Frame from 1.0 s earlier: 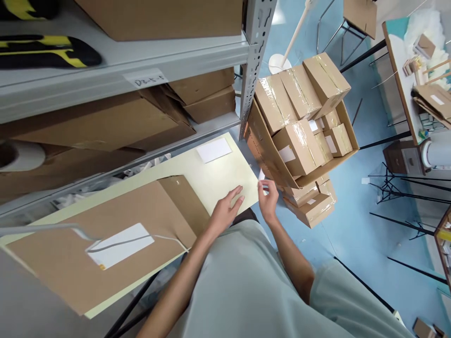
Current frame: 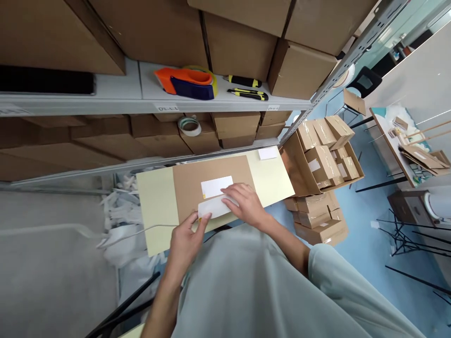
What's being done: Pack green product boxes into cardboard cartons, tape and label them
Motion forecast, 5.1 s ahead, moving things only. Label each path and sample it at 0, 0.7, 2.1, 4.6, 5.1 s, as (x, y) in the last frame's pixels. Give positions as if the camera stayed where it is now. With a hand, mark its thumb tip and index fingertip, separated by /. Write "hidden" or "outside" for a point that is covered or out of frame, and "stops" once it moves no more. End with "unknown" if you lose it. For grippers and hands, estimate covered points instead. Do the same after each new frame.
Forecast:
white label with yellow corner mark: (216, 207) (210, 214) (240, 186) hidden (248, 174)
left hand: (210, 213)/(209, 217) (188, 207)/(188, 197) (227, 182)/(214, 173) unknown
right hand: (221, 200)/(218, 196) (213, 214)/(219, 216) (247, 182)/(248, 186) unknown

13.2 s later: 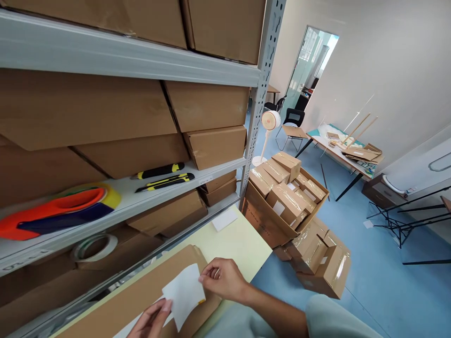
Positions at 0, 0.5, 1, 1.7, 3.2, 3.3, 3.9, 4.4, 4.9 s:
white label with yellow corner mark: (184, 295) (201, 262) (154, 328) outside (154, 326) stops
right hand: (196, 280)/(199, 281) (214, 256)/(214, 258) outside outside (151, 307)/(149, 316) (151, 306)/(150, 314) (150, 308)/(149, 314) (149, 311)/(146, 304) (165, 328)/(158, 307)

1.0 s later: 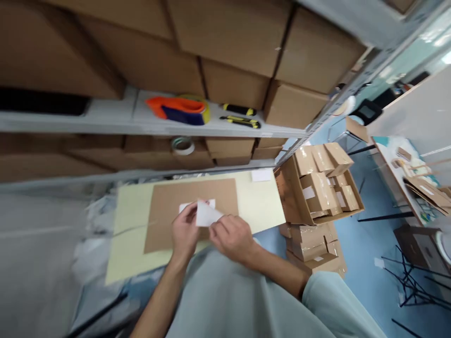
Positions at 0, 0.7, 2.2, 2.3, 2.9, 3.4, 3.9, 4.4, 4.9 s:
white label with yellow corner mark: (207, 214) (190, 225) (197, 214) stops
left hand: (210, 208)/(205, 203) (176, 223)/(175, 215) (196, 220)/(182, 226) (196, 220)/(182, 225) (197, 218)/(185, 222) unknown
right hand: (209, 228)/(214, 232) (200, 219)/(204, 222) (199, 201)/(197, 206) (199, 201)/(197, 205) (199, 201)/(197, 205) (198, 203)/(197, 198) (203, 219)/(202, 204) (205, 217)/(207, 202) (211, 215)/(215, 200)

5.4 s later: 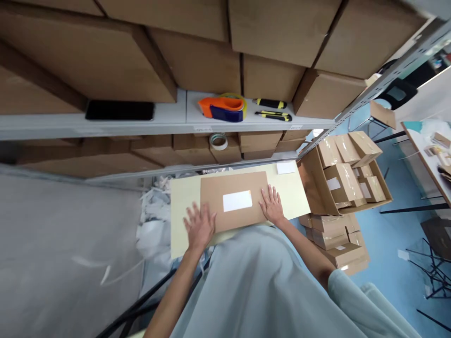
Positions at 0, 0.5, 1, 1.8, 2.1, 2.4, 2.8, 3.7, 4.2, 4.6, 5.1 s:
white label with yellow corner mark: (237, 200) (238, 191) hidden hidden hidden hidden hidden hidden hidden hidden hidden
taped brown cardboard carton: (235, 200) (237, 196) (256, 196) (302, 210) (334, 253) (387, 315) outside outside outside outside (413, 203)
left hand: (212, 215)/(202, 206) (219, 216)/(207, 218) (234, 197)/(225, 198) unknown
right hand: (260, 202)/(262, 190) (267, 213)/(272, 198) (285, 190)/(288, 182) (320, 207)/(317, 200) (365, 264)/(359, 252) outside/(409, 328) outside unknown

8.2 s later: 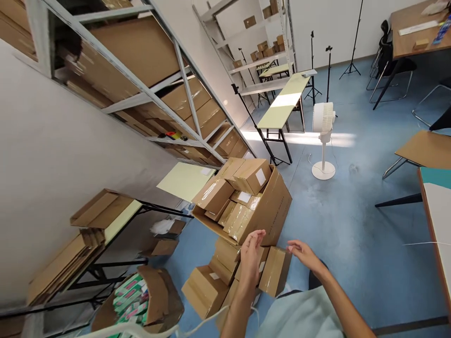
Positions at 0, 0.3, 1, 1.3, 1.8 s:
left hand: (257, 232)/(261, 233) (271, 212)/(272, 214) (302, 177)/(300, 186) (283, 197)/(285, 208) outside
right hand: (287, 246)/(286, 245) (304, 212)/(302, 219) (331, 179)/(333, 188) (317, 188)/(322, 197) (228, 332)/(247, 323)

